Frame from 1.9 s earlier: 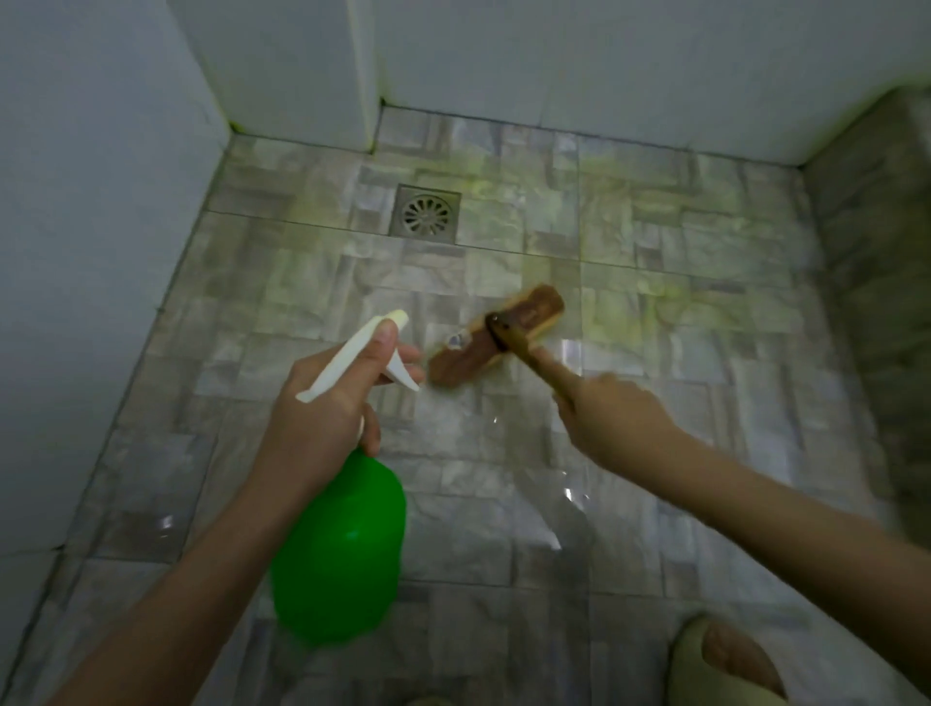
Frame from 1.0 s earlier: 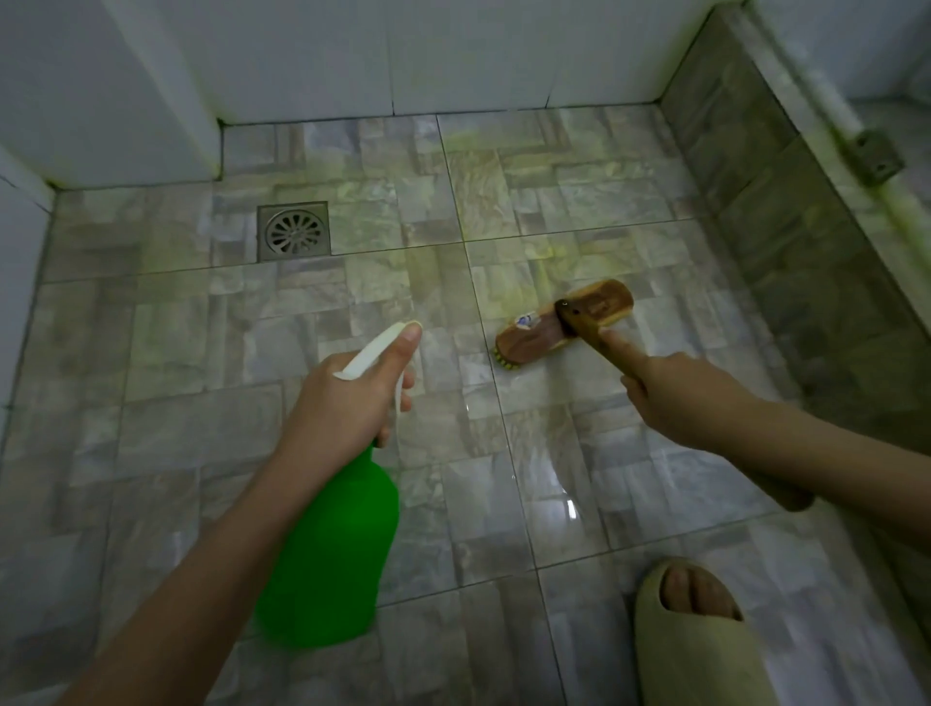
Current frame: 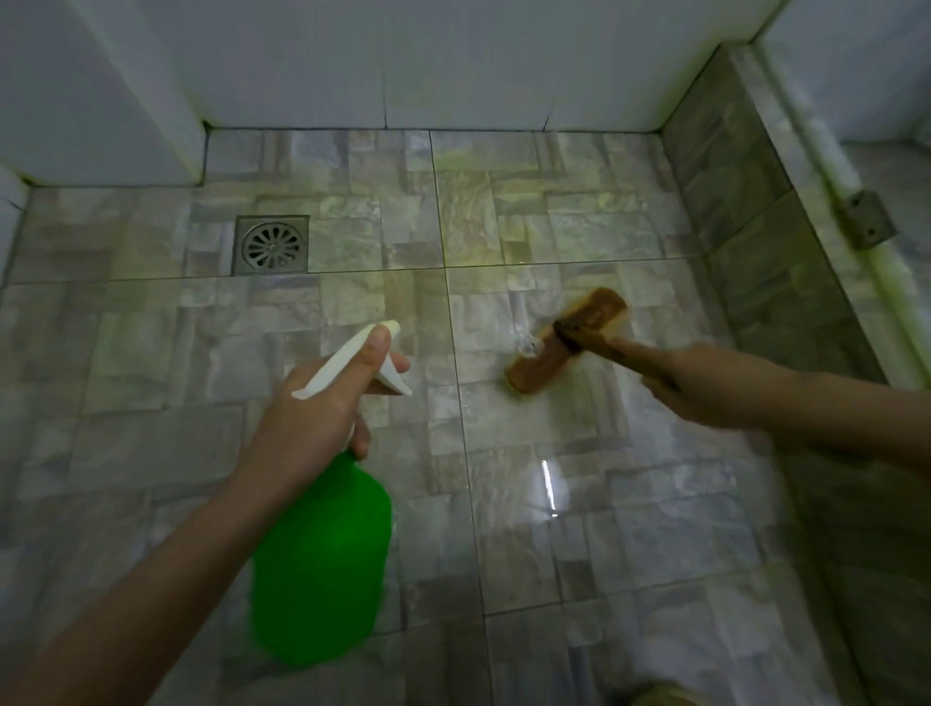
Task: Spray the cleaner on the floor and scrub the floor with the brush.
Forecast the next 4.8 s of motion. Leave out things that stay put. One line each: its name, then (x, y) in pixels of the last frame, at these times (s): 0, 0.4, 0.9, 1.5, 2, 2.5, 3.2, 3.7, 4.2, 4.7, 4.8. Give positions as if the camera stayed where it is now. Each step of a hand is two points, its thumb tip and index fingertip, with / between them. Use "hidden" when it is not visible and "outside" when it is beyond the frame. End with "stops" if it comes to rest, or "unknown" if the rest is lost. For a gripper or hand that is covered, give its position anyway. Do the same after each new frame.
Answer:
green spray bottle with white trigger: (327, 514) (423, 536) (538, 559) (543, 577) (564, 552) (587, 546) (534, 514) (449, 509) (354, 536) (322, 535) (312, 540)
wooden scrub brush with handle: (580, 341) (637, 395) (707, 384) (704, 436) (658, 346) (701, 293) (684, 276) (557, 247) (424, 240) (340, 247) (385, 256)
left hand: (386, 320)/(420, 347) (504, 340)/(517, 362) (606, 379)/(592, 406) (599, 403)/(586, 426) (627, 365)/(615, 401) (630, 357)/(647, 394) (532, 323)/(582, 347) (421, 321)/(474, 340) (298, 341)/(357, 351) (248, 345)/(319, 362) (227, 347)/(295, 353)
right hand: (642, 378)/(604, 326) (688, 450)/(664, 387) (744, 440)/(717, 376) (738, 500)/(728, 432) (690, 394)/(665, 332) (716, 343)/(701, 287) (729, 304)/(702, 263) (618, 261)/(573, 233) (488, 252)/(440, 223) (403, 252)/(349, 231) (449, 257)/(395, 238)

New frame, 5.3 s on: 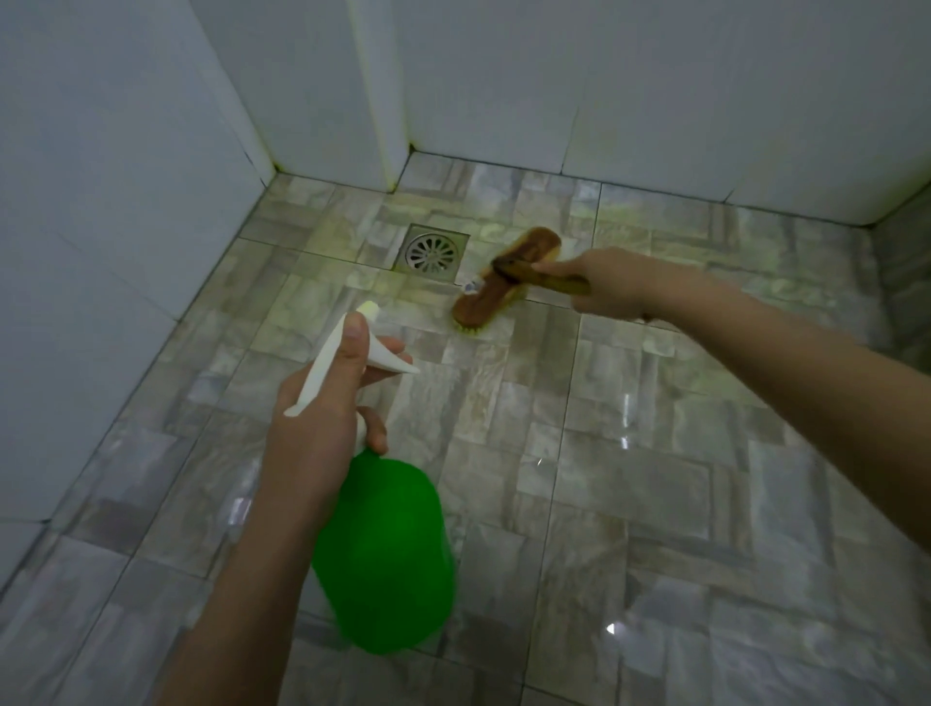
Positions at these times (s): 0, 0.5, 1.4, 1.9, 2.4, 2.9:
green spray bottle with white trigger: (378, 505) (425, 516) (571, 438) (518, 424) (424, 448) (376, 475)
wooden scrub brush with handle: (519, 275) (657, 328) (771, 254) (673, 237) (583, 231) (496, 237)
left hand: (351, 296)/(406, 323) (416, 313)/(467, 334) (579, 258)/(617, 272) (498, 248)/(543, 264) (386, 269)/(434, 300) (325, 302)/(382, 315)
right hand: (578, 295)/(529, 265) (720, 382)/(679, 330) (849, 287)/(800, 245) (759, 257)/(705, 222) (659, 243)/(603, 217) (556, 253)/(505, 222)

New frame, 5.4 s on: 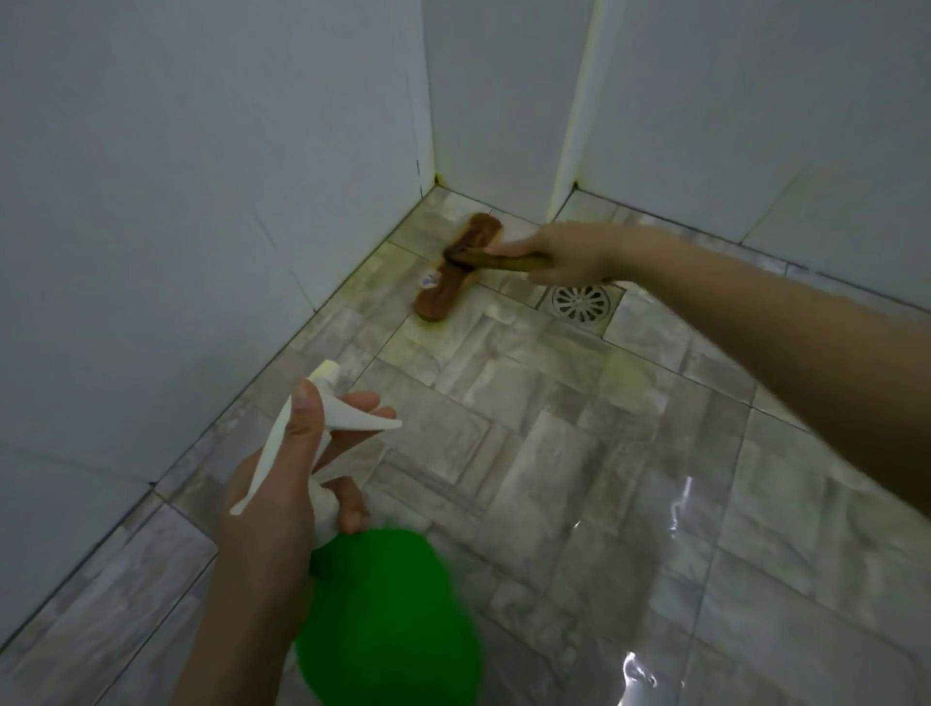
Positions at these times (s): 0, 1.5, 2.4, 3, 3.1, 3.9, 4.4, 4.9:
green spray bottle with white trigger: (375, 575) outside outside hidden hidden hidden hidden hidden
wooden scrub brush with handle: (471, 263) (664, 362) (479, 521) (257, 667) outside (37, 673) outside outside
left hand: (272, 432)/(355, 411) (545, 479)/(626, 504) outside unknown
right hand: (534, 271)/(484, 251) (709, 399)/(671, 350) (528, 574)/(485, 505) outside/(245, 624) outside outside/(49, 645) outside outside

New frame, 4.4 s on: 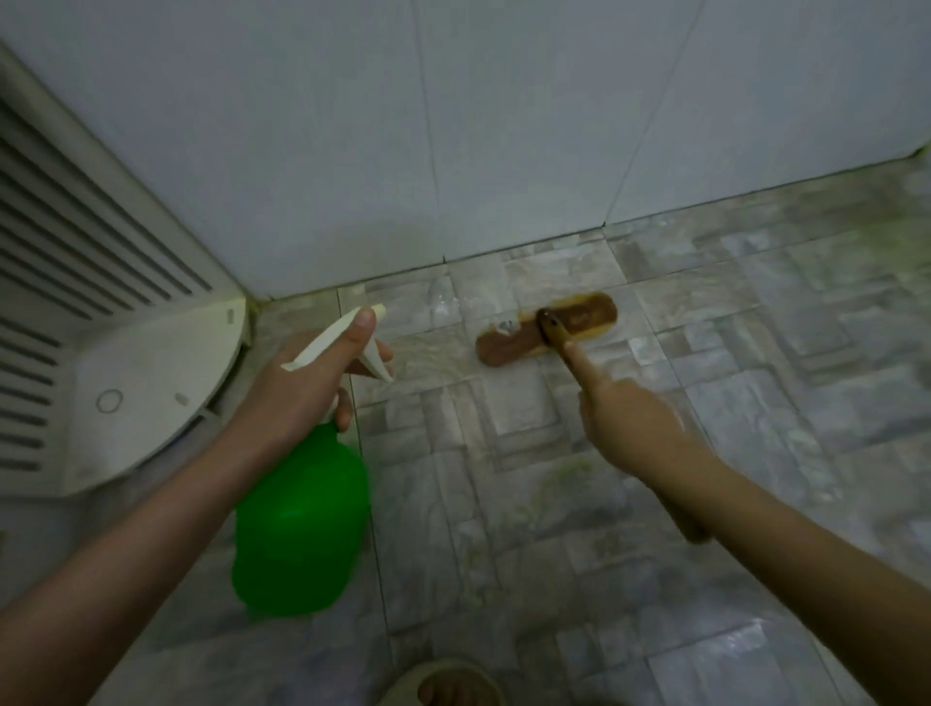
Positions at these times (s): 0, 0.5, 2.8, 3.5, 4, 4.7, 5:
green spray bottle with white trigger: (310, 480) (311, 662) (323, 465) (223, 500) (138, 585) (221, 579) (292, 560)
wooden scrub brush with handle: (559, 336) (583, 318) (554, 281) (443, 331) (359, 351) (496, 534) (493, 519)
left hand: (374, 297)/(399, 343) (464, 495)/(427, 556) (344, 301)/(390, 336) (199, 311)/(273, 355) (103, 383)/(187, 392) (227, 388)/(289, 411) (325, 396)/(356, 393)
right hand: (593, 392)/(565, 334) (607, 357)/(586, 300) (586, 318)/(574, 272) (473, 370)/(437, 310) (398, 385)/(351, 342) (589, 610)/(515, 520) (576, 584)/(522, 529)

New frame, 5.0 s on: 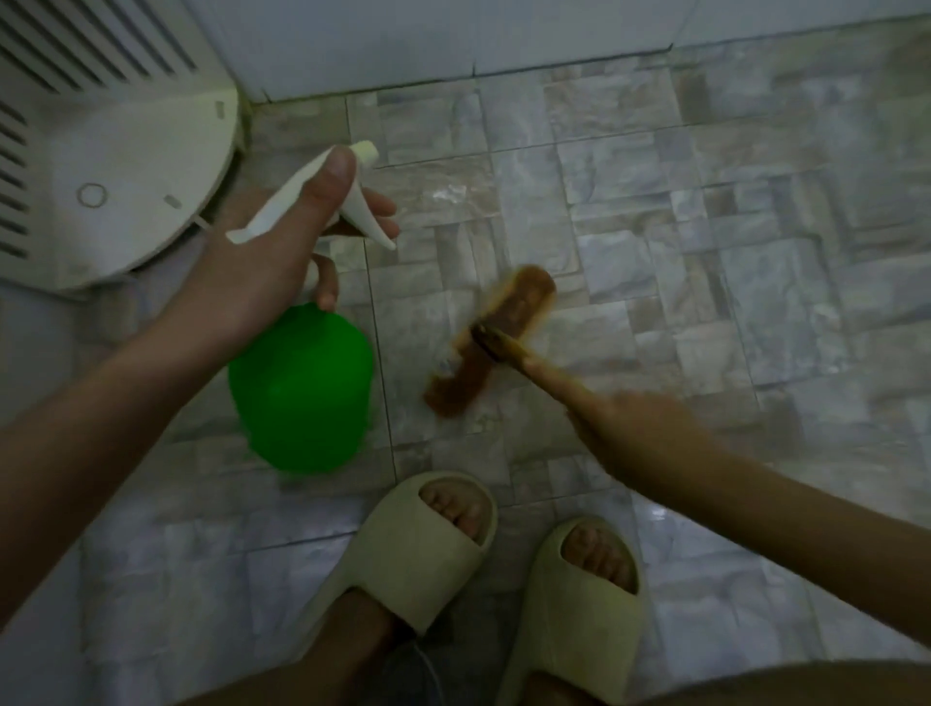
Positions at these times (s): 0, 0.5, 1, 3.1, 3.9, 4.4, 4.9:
green spray bottle with white trigger: (305, 341) (376, 295) (498, 235) hidden (856, 486) outside outside
wooden scrub brush with handle: (505, 348) (594, 375) (711, 328) hidden (909, 621) outside outside
left hand: (343, 150)/(375, 177) (450, 94)/(464, 166) (634, 17)/(592, 141) unknown
right hand: (578, 414)/(535, 356) (651, 470)/(635, 373) (734, 404)/(763, 324) unknown

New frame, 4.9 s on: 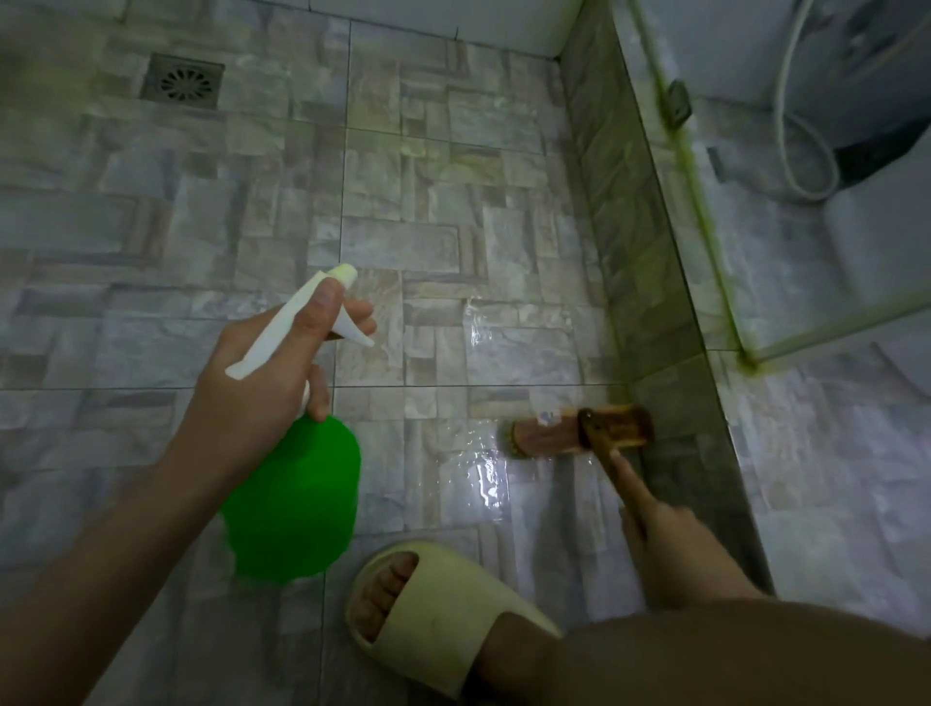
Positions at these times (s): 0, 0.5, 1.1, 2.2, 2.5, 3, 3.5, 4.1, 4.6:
green spray bottle with white trigger: (297, 451) (334, 403) (423, 216) (371, 87) (386, 103) (406, 160) (391, 116) (401, 108) (397, 119)
wooden scrub brush with handle: (594, 438) (579, 330) (555, 174) (549, 158) (538, 115) (568, 245) (569, 269) (564, 233) (564, 237)
left hand: (328, 263)/(378, 296) (405, 220)/(432, 267) (443, 67)/(485, 100) outside/(444, 58) (479, 4)/(465, 93) (517, 71)/(496, 134) (482, 30)/(487, 72) (490, 11)/(495, 61) (472, 17)/(471, 91)
right hand: (622, 507)/(609, 442) (591, 376)/(583, 317) (556, 207)/(560, 165) (560, 194)/(559, 151) (534, 151)/(548, 108) (568, 230)/(558, 225) (596, 248)/(564, 254) (595, 205)/(569, 213) (591, 211)/(560, 221)

